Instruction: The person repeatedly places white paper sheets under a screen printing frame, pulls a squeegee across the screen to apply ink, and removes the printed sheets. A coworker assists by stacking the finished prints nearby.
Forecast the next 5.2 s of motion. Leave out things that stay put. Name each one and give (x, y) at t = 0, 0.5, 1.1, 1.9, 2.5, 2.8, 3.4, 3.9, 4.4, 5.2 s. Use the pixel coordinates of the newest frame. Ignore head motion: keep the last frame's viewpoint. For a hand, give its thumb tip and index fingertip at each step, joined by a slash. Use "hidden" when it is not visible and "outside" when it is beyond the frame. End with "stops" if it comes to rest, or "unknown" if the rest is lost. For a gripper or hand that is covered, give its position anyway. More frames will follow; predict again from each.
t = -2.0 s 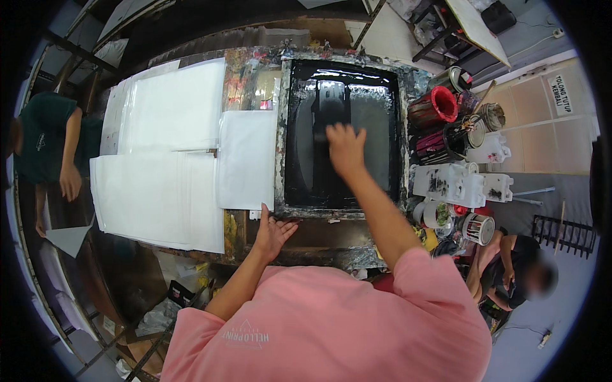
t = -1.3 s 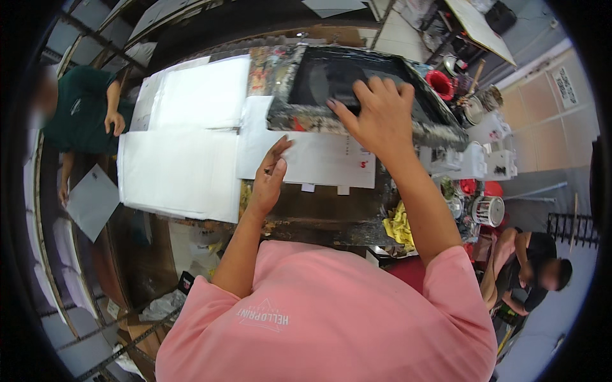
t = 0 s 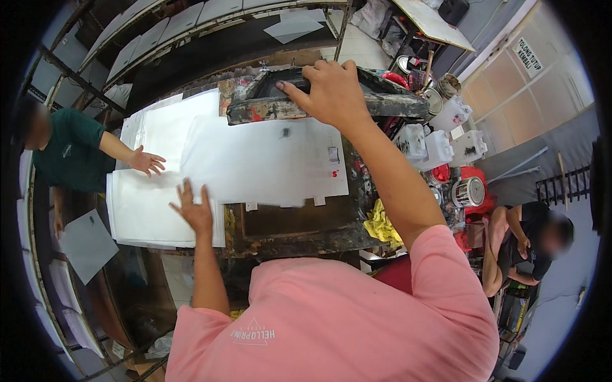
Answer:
ink-stained screen printing frame: (323, 94) (319, 88) (326, 95) (318, 136) (314, 130) (310, 107) (316, 89) (320, 96) (315, 84) (321, 100)
small black squeegee: (306, 84) (307, 70) (305, 83) (319, 178) (317, 167) (308, 110) (306, 69) (306, 86) (301, 66) (304, 92)
translucent white sheet: (249, 159) (85, 170) (85, 170) (85, 170) (85, 170) (85, 170) hidden hidden hidden hidden
translucent white sheet: (325, 162) (281, 156) (284, 161) (244, 165) (244, 165) (244, 165) (280, 160) (254, 159) (91, 157) (91, 157)
translucent white sheet: hidden hidden hidden hidden hidden hidden hidden (317, 161) (280, 156) (283, 163)
left hand: (205, 186)/(187, 178) (313, 196)/(306, 178) (310, 191)/(303, 173) (257, 194)/(280, 209) (257, 193)/(282, 196) (255, 176)/(263, 156) (263, 186)/(234, 175) (239, 166)/(210, 161) (312, 217)/(298, 187) (299, 200)/(286, 168)
right hand: (285, 88)/(309, 78) (285, 72)/(310, 59) (283, 85)/(309, 77) (322, 184)/(314, 171) (316, 175)/(316, 159) (290, 118)/(313, 108) (285, 72)/(313, 67) (285, 87)/(312, 79) (280, 67)/(307, 60) (288, 101)/(309, 83)

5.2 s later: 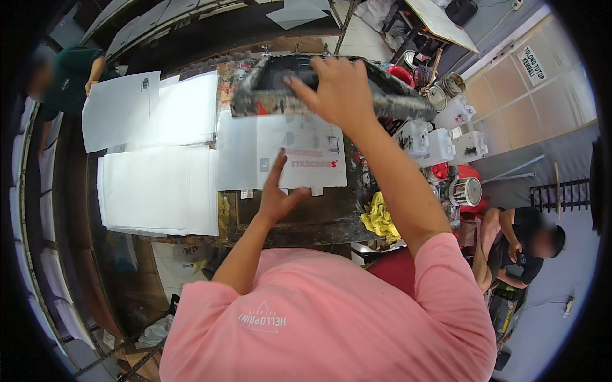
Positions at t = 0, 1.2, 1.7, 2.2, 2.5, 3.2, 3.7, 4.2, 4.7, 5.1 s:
ink-stained screen printing frame: (327, 88) (313, 113) (319, 73) (317, 67) (320, 72) (329, 88) (316, 83) (320, 78) (319, 80) (320, 84)
small black squeegee: (310, 78) (316, 155) (319, 60) (318, 45) (309, 62) (324, 79) (342, 81) (353, 86) (353, 90) (357, 94)
translucent white sheet: (281, 151) (281, 151) (278, 150) (224, 146) (173, 148) (52, 147) stops
bundle of white sheets: (158, 189) (158, 189) (158, 189) (158, 189) (158, 189) (158, 189) (158, 189) (176, 186) (173, 189) (173, 190)
left hand: (297, 191)/(284, 156) (240, 180)/(266, 176) (265, 198)/(237, 179) (180, 173)/(165, 161) (159, 170)/(139, 164) outside (150, 214)/(145, 212) (120, 186)/(110, 183) (118, 187)/(115, 184) (119, 184)/(111, 180)
right hand: (293, 86)/(316, 69) (312, 164)/(319, 146) (298, 59)/(326, 57) (295, 43)/(324, 43) (293, 63)/(320, 59) (305, 79)/(329, 71) (333, 81)/(346, 75) (345, 85)/(355, 83) (347, 88)/(354, 82) (349, 92)/(356, 85)

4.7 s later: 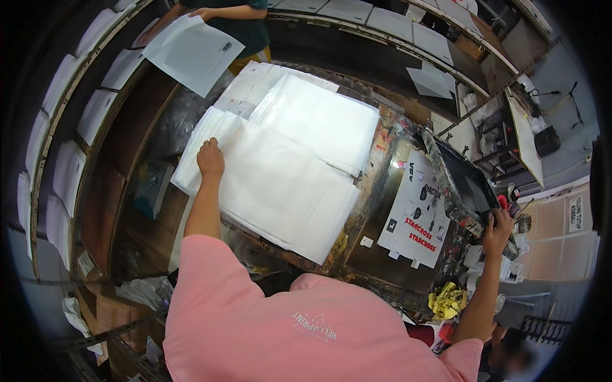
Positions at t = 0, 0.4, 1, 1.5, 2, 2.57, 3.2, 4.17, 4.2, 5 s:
ink-stained screen printing frame: (466, 186) (465, 189) (466, 190) (483, 203) (488, 205) (487, 204) (479, 200) (487, 196) (488, 197) (488, 200)
small black squeegee: (492, 218) (493, 221) (490, 217) (489, 202) (490, 191) (496, 203) (494, 206) (497, 197) (498, 197) (498, 192)
bundle of white sheets: (274, 186) (272, 187) (274, 186) (235, 132) (380, 204) (385, 212) (397, 216) (388, 217) (390, 219) (394, 214)
left hand: (217, 149)/(214, 143) (219, 146)/(210, 136) (219, 146)/(211, 132) (238, 126)/(229, 108) (393, 171)/(369, 153) (357, 179)/(348, 170) (394, 229)/(400, 206) (429, 191)/(432, 181) (431, 192)/(434, 182) (404, 246)/(406, 231)
right hand: (491, 215)/(495, 212) (490, 217)/(494, 214) (487, 215)/(493, 211) (485, 199)/(490, 199) (488, 191)/(493, 188) (489, 198)/(495, 200) (489, 200)/(494, 203) (491, 191)/(497, 196) (492, 192)/(497, 197) (494, 189)/(499, 189)

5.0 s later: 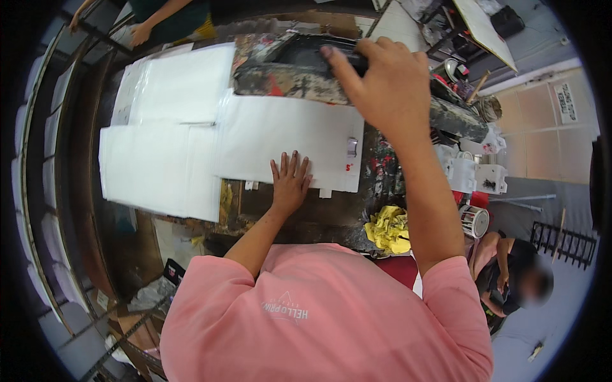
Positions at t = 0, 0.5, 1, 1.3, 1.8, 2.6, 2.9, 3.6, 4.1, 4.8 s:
ink-stained screen printing frame: (352, 81) (358, 83) (343, 114) (341, 118) (341, 118) (341, 118) (341, 118) (363, 100) (347, 69) (358, 89)
small black squeegee: (354, 60) (374, 69) (344, 140) (344, 102) (331, 68) (331, 169) (331, 105) (347, 92) (353, 49) (348, 75)
bundle of white sheets: (291, 141) (288, 138) (249, 134) stops
translucent white sheet: hidden hidden hidden hidden hidden hidden hidden (294, 154) (288, 138) (130, 40)
left hand: (312, 174)/(308, 155) (316, 180)/(311, 160) (252, 158)/(295, 161) (266, 174)/(290, 182) (258, 185)/(279, 195) (265, 173)/(288, 184) (263, 181)/(284, 193) (266, 152)/(276, 130) (271, 182)/(239, 159) (317, 185)/(316, 163)
right hand: (328, 59)/(363, 56) (349, 67)/(374, 63) (342, 150)/(349, 123) (347, 109)/(341, 97) (330, 76)/(326, 70) (329, 176)/(325, 162) (330, 114)/(325, 105) (323, 94)/(356, 88) (322, 45)/(363, 46) (317, 77)/(355, 71)

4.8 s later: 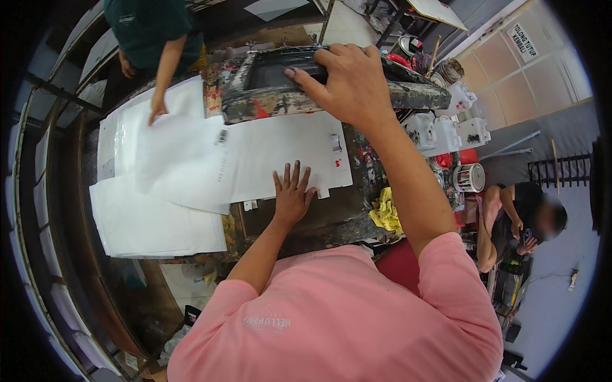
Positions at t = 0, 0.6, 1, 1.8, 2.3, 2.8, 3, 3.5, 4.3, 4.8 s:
ink-stained screen printing frame: (327, 84) (328, 87) (318, 120) (320, 117) (325, 81) (327, 78) (328, 82) (329, 84) (329, 86) (327, 101)
small black squeegee: (316, 72) (309, 75) (321, 167) (319, 161) (310, 67) (309, 56) (308, 67) (304, 61) (302, 60) (315, 112)
translucent white sheet: (282, 158) (282, 158) (282, 158) (282, 158) (277, 158) (268, 140) (216, 151) (123, 87) stops
left hand: (311, 189)/(305, 169) (309, 189)/(294, 164) (248, 191)/(273, 196) (248, 191)/(281, 188) (263, 205)/(232, 190) (233, 169)/(206, 154) (215, 177)/(195, 164) (309, 187)/(301, 168) (318, 188)/(313, 168) (244, 181)/(259, 158)
right hand: (289, 79)/(320, 67) (288, 84)/(318, 68) (321, 177)/(313, 164) (313, 165)/(318, 144) (287, 74)/(319, 63) (284, 63)/(314, 47) (286, 75)/(316, 58) (278, 67)/(313, 56) (279, 66)/(311, 53) (295, 124)/(316, 99)

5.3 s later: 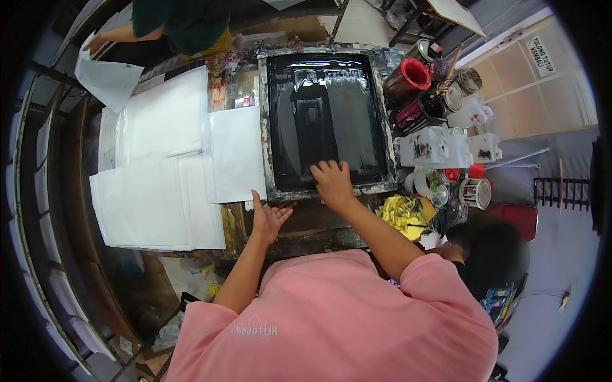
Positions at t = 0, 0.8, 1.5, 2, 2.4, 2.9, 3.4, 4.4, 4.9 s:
ink-stained screen printing frame: (325, 122) (329, 115) (329, 80) (339, 87) (339, 85) (342, 108) (324, 121) (333, 95) (341, 80)
small black squeegee: (318, 174) (327, 160) (327, 62) (322, 74) (319, 67) (323, 118) (319, 170) (331, 101) (327, 57)
translucent white sheet: (236, 155) (236, 155) (275, 156) (224, 155) (134, 28) stops
translucent white sheet: hidden hidden hidden (309, 168) (309, 168) (309, 168) (309, 168) (309, 168) (283, 156)
left hand: (251, 188)/(275, 196) (239, 195)/(274, 180) (272, 195)/(239, 179) (200, 176)/(175, 168) (311, 189)/(308, 170) (222, 190)/(260, 160) (250, 190)/(277, 199) (267, 188)/(247, 169) (267, 187)/(236, 170)
right hand: (320, 178)/(314, 164) (313, 168)/(332, 146) (297, 66)/(338, 59) (299, 81)/(335, 69) (291, 74)/(328, 58) (306, 132)/(326, 100) (322, 179)/(315, 163) (308, 105)/(339, 94) (301, 60)/(336, 45)

